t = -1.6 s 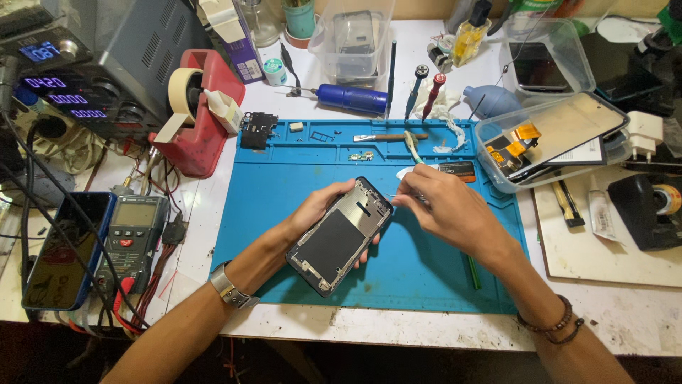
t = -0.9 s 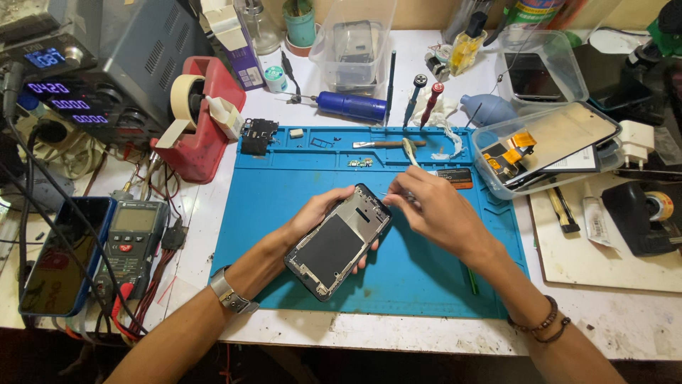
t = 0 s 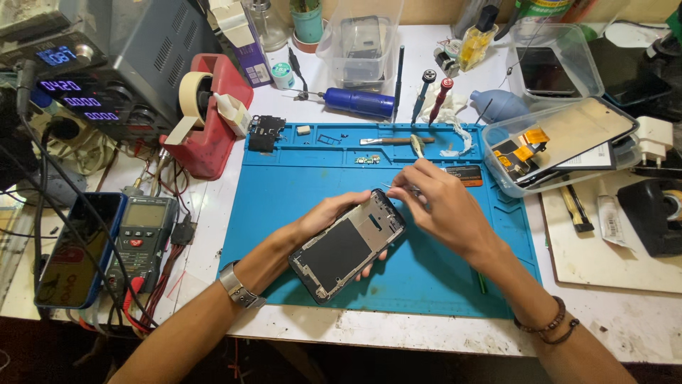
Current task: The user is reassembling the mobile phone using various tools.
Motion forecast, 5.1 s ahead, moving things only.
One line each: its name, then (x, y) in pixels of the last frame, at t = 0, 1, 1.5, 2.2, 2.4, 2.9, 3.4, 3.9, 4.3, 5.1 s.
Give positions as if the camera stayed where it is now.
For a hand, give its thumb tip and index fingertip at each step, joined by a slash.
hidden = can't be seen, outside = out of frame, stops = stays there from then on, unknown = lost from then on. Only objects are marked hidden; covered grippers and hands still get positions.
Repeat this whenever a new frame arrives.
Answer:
disassembled phone frame: (347, 245) (341, 227) (342, 230) (344, 233) (344, 237) (346, 236) (345, 228) stops
metal tweezers: (418, 194) (428, 195) (432, 196) (432, 198) (439, 193) (418, 202) (421, 198) (427, 194) stops
left hand: (365, 189)/(394, 246) (345, 173)/(386, 217) (350, 175)/(386, 227) (360, 180)/(390, 236) (358, 179)/(393, 241) (358, 180)/(395, 234) (348, 174)/(392, 209) (344, 183)/(392, 190) (343, 178)/(389, 204) (343, 176)/(384, 211)
right hand: (395, 197)/(396, 198) (405, 197)/(406, 200) (407, 199)/(409, 202) (408, 203)/(410, 205) (413, 191)/(411, 193) (401, 211)/(402, 207) (404, 202)/(410, 199) (394, 196)/(397, 197) (405, 200)/(406, 195) (406, 199)/(402, 198)

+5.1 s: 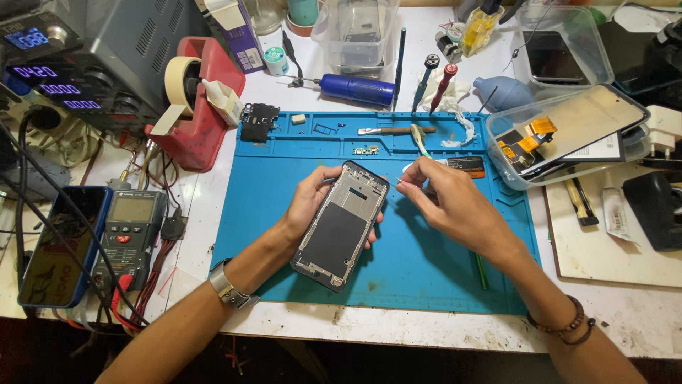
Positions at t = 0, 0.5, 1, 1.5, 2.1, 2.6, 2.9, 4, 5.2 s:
disassembled phone frame: (340, 225) (348, 220) (350, 222) (352, 227) (352, 227) (354, 229) (357, 230) (352, 229) (351, 233)
metal tweezers: (429, 192) (419, 216) (417, 229) (403, 231) (417, 192) (414, 217) (412, 232) (413, 190) (423, 180)
left hand: (341, 167)/(384, 205) (336, 172)/(380, 187) (337, 163)/(381, 209) (332, 174)/(380, 217) (341, 173)/(385, 205) (335, 178)/(383, 215) (333, 180)/(381, 218) (331, 169)/(382, 212) (338, 174)/(393, 204)
right hand: (406, 192)/(403, 191) (397, 194)/(393, 190) (390, 198)/(388, 196) (381, 199)/(382, 200) (388, 188)/(388, 188) (386, 188)/(386, 190) (385, 189)/(381, 193) (388, 185)/(389, 187) (387, 187)/(389, 180)

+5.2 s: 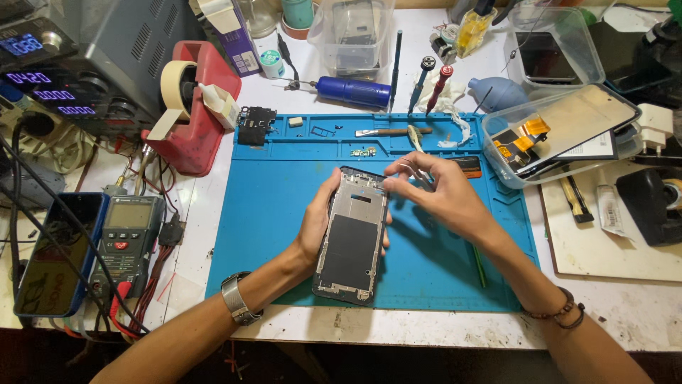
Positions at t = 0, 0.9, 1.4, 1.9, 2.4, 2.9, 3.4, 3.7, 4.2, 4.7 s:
disassembled phone frame: (352, 235) (334, 210) (325, 204) (326, 205) (328, 205) (345, 220) (347, 221) (349, 237) (348, 234) (342, 230)
green-handled precision knife: (478, 266) (478, 266) (478, 266) (478, 266) (478, 266) (478, 266) (478, 266) (478, 266) (476, 261) (470, 293)
metal tweezers: (422, 180) (417, 195) (409, 219) (407, 217) (402, 216) (427, 193) (452, 170) (457, 178) (474, 185) (474, 185)
left hand: (337, 176)/(392, 205) (297, 166)/(331, 147) (319, 173)/(309, 148) (322, 181)/(310, 148) (327, 185)/(313, 145) (343, 197)/(334, 155) (341, 186)/(341, 158) (321, 175)/(330, 181) (323, 174)/(331, 176) (322, 171)/(330, 173)
right hand: (387, 187)/(388, 181) (382, 193)/(399, 206) (382, 225)/(382, 230) (380, 229)/(384, 236) (375, 222)/(374, 225) (373, 200)/(370, 202) (440, 166)/(434, 152) (447, 219)/(459, 197) (499, 298)/(505, 272) (488, 298)/(486, 290)

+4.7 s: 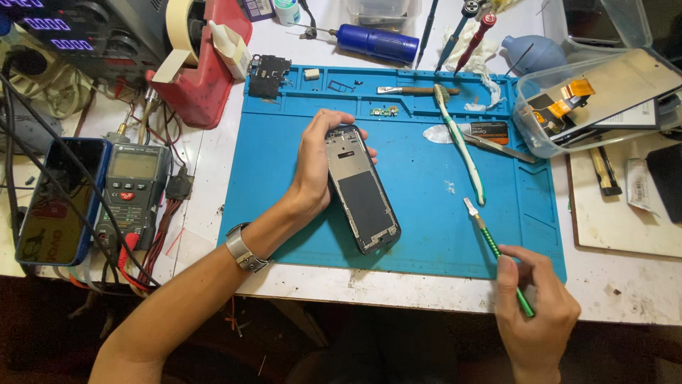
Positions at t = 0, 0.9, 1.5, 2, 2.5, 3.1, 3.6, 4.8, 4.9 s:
green-handled precision knife: (498, 256) (420, 290) (425, 288) (425, 283) (417, 274) (375, 194) (380, 185) (405, 185) (405, 196)
right hand: (507, 264)/(504, 256) (407, 302)/(405, 279) (413, 297)/(410, 276) (411, 290)/(407, 271) (405, 280)/(404, 260) (389, 216)/(382, 211) (375, 197)/(377, 196) (383, 188)/(383, 193) (383, 201)/(391, 213)

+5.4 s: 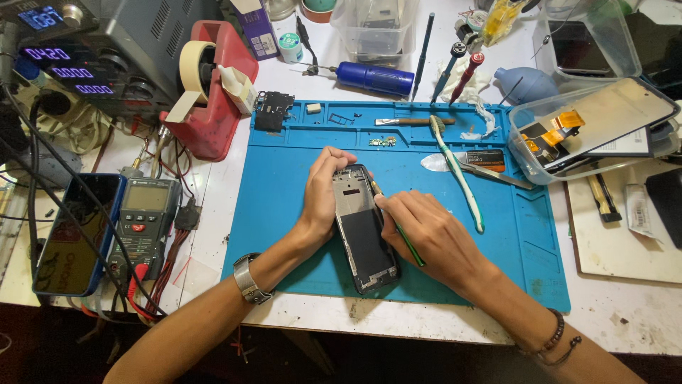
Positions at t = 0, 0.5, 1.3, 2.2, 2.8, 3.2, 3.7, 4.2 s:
disassembled phone frame: (364, 228) (362, 232) (366, 230) (366, 231) (366, 230) (365, 232) (348, 230) (344, 230)
green-handled precision knife: (395, 222) (409, 223) (414, 222) (407, 223) (408, 223) (407, 220) (419, 218) (425, 216)
left hand: (345, 165)/(356, 164) (353, 166)/(366, 167) (347, 157)/(362, 163) (344, 158)/(360, 163) (342, 157)/(357, 161) (345, 159)/(362, 165) (352, 153)/(371, 167) (354, 154)/(370, 170)
right hand: (384, 219)/(387, 228) (394, 226)/(392, 221) (394, 212)/(391, 201) (390, 210)/(387, 202) (390, 212)/(389, 205) (386, 208)/(384, 201) (395, 210)/(394, 207) (401, 206)/(393, 201)

